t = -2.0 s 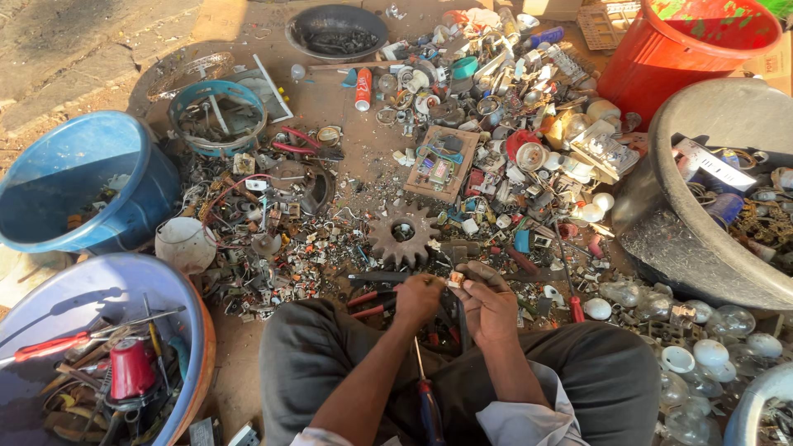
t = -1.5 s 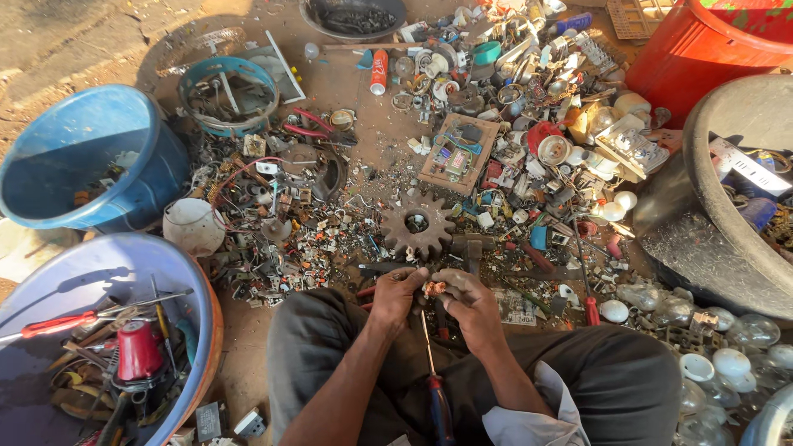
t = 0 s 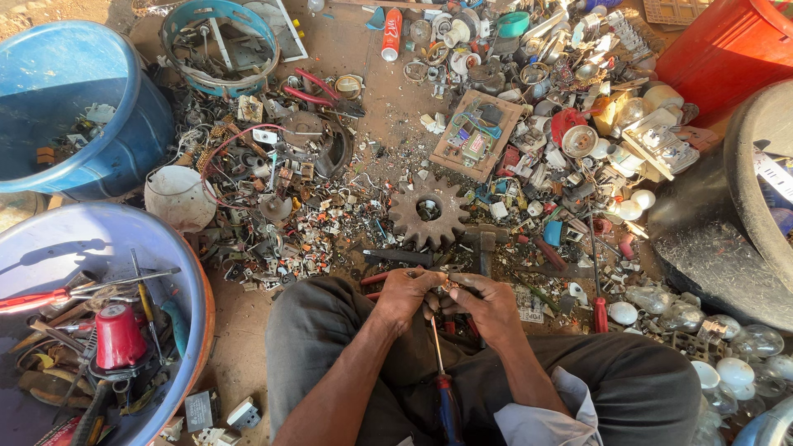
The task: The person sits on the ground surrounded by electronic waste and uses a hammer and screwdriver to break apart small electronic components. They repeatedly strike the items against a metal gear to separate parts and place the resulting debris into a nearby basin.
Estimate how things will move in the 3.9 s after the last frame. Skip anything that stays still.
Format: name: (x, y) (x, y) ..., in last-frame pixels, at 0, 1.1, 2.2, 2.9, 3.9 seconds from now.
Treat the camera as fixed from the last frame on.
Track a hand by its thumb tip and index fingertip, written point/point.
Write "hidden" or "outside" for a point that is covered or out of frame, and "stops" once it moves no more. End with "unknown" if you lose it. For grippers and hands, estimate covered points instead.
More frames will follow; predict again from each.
left hand: (439, 274)/(441, 282) (447, 277)/(460, 275) (448, 275)/(455, 282) (454, 285)/(466, 275) (452, 285)/(455, 273)
right hand: (454, 290)/(447, 278) (465, 285)/(461, 279) (461, 282)/(455, 286) (468, 277)/(460, 281) (474, 274)/(468, 278)

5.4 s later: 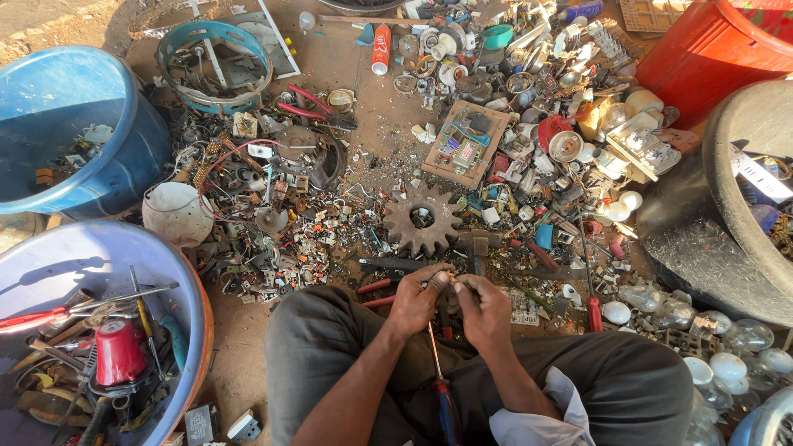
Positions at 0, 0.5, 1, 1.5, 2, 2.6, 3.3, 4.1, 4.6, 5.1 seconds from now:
small copper coil component: (451, 279) (448, 280) (477, 264) (520, 274) (497, 279) (453, 285) (446, 283) (409, 268) (429, 278) (433, 280)
small dark green-handled screwdriver: (538, 300) (538, 300) (538, 300) (538, 300) (538, 300) (538, 300) (538, 300) (492, 303) (455, 306) (452, 302)
left hand: (447, 275)/(452, 270) (439, 269)/(452, 269) (425, 256)/(447, 266) (437, 258)/(444, 260) (434, 272)/(423, 244) (432, 269)/(455, 270) (436, 260)/(456, 275) (401, 238)/(424, 246) (424, 250)/(445, 271) (431, 257)/(450, 280)
right hand: (458, 286)/(456, 281) (456, 289)/(457, 279) (492, 272)/(480, 265) (537, 280)/(527, 276) (515, 287)/(504, 283) (453, 301)/(450, 290) (447, 296)/(446, 288) (532, 297)/(534, 292) (453, 314)/(456, 299) (456, 310)/(456, 294)

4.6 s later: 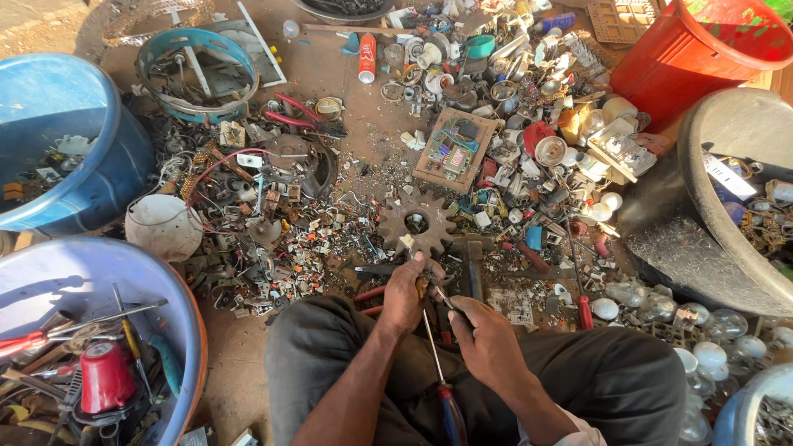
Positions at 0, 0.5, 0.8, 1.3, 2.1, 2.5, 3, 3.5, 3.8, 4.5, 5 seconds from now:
small dark green-handled screwdriver: (451, 307) (448, 304) (448, 301) (458, 311) (458, 311) (464, 314) (463, 306) (455, 303) (452, 307) (461, 312) (481, 303)
left hand: (418, 253)/(438, 274) (424, 260)/(444, 282) (431, 262)/(447, 285) (438, 276)/(455, 298) (443, 278)/(461, 301) (450, 285)/(457, 313) (427, 269)/(448, 271) (428, 272)/(447, 272) (433, 280)/(452, 284) (442, 294)/(460, 292) (423, 270)/(447, 262)
right hand: (450, 315)/(452, 300) (452, 311)/(452, 296) (452, 313)/(453, 293) (465, 317)/(465, 315) (466, 316)/(464, 317) (466, 318)/(463, 317) (461, 311)/(459, 297) (455, 311)/(454, 297) (456, 316)/(454, 307) (462, 318)/(455, 312) (466, 307)/(461, 295)

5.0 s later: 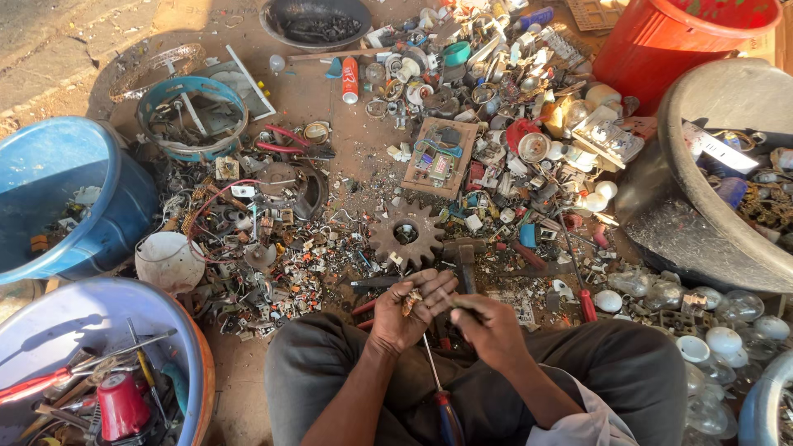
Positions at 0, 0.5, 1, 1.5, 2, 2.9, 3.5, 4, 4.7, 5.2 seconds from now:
small copper coil component: (410, 301) (399, 290) (390, 289) (382, 288) (375, 287) hidden hidden (389, 292) (404, 290) (406, 289)
small dark green-handled screwdriver: (466, 310) (467, 279) (462, 279) (458, 280) (454, 283) (461, 298) (448, 327) (416, 311) (416, 298) (428, 299)
left hand: (408, 282)/(432, 272) (397, 273)/(420, 262) (366, 254)/(360, 255) (375, 257)/(367, 238) (372, 270)/(392, 252) (395, 282)/(397, 272) (395, 266)/(399, 262) (380, 265)/(406, 262) (404, 266)/(429, 270) (395, 268)/(424, 267)
right hand: (454, 315)/(449, 304) (469, 285)/(465, 277) (463, 283)/(457, 276) (458, 285)/(452, 277) (454, 287)/(448, 284) (459, 303)/(455, 298) (447, 331)/(444, 325) (416, 321)/(415, 302) (426, 308)/(415, 290) (432, 304)/(425, 291)

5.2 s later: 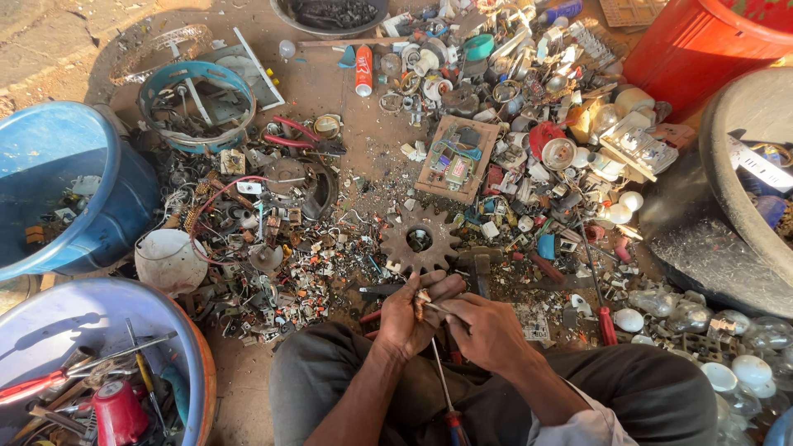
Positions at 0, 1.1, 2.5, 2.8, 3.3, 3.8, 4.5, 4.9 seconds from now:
small copper coil component: (421, 299) (446, 289) (451, 287) (449, 291) (445, 287) (435, 288) (445, 292) (448, 295)
small dark green-handled screwdriver: (446, 313) (462, 300) (468, 288) (467, 283) (466, 291) (459, 297) (464, 294) (466, 295)
left hand: (411, 275)/(441, 276) (437, 288)/(445, 275) (446, 290)/(460, 286) (439, 286)/(455, 304) (434, 281)/(451, 286) (426, 278)/(429, 276) (437, 281)/(445, 275) (441, 285)/(449, 278)
right hand: (450, 319)/(443, 305) (447, 300)/(450, 290) (455, 293)/(453, 272) (457, 288)/(449, 285) (449, 299)/(449, 277) (454, 305)/(452, 291) (453, 295)/(452, 287) (455, 296)/(455, 288)

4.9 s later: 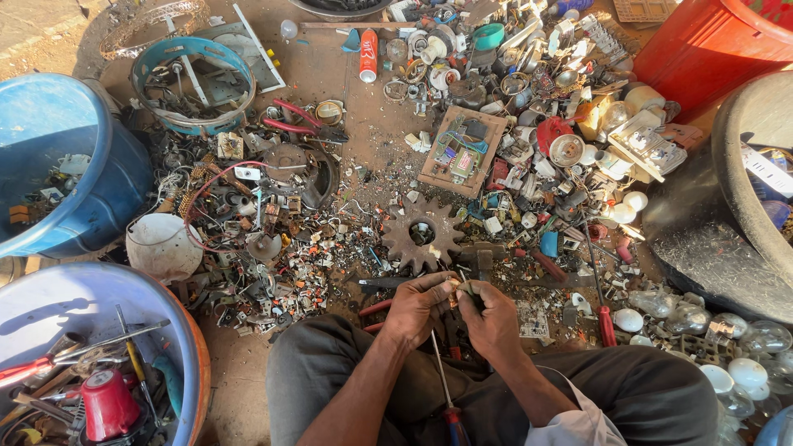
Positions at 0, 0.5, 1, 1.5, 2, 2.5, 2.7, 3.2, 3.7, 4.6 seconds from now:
small copper coil component: (454, 292) (433, 287) (438, 285) (444, 298) (441, 296) (445, 307) stops
small dark green-handled screwdriver: (472, 294) (460, 296) (453, 299) (452, 305) (451, 311) (477, 312) (477, 315) (473, 316) (478, 315) (468, 319)
left hand: (447, 282)/(455, 276) (428, 265)/(446, 265) (428, 267)/(445, 272) (442, 276)/(460, 287) (433, 271)/(448, 284) (451, 284)/(460, 296) (447, 272)/(454, 303) (445, 275)/(446, 299) (450, 282)/(466, 294) (426, 279)/(439, 295)
right hand: (461, 294)/(461, 286) (463, 305)/(461, 284) (457, 311)/(455, 289) (458, 321)/(457, 308) (451, 324)/(450, 309) (468, 315)/(471, 307) (462, 320)/(466, 313) (463, 319)/(462, 312) (468, 318)/(468, 308) (453, 318)/(456, 306)

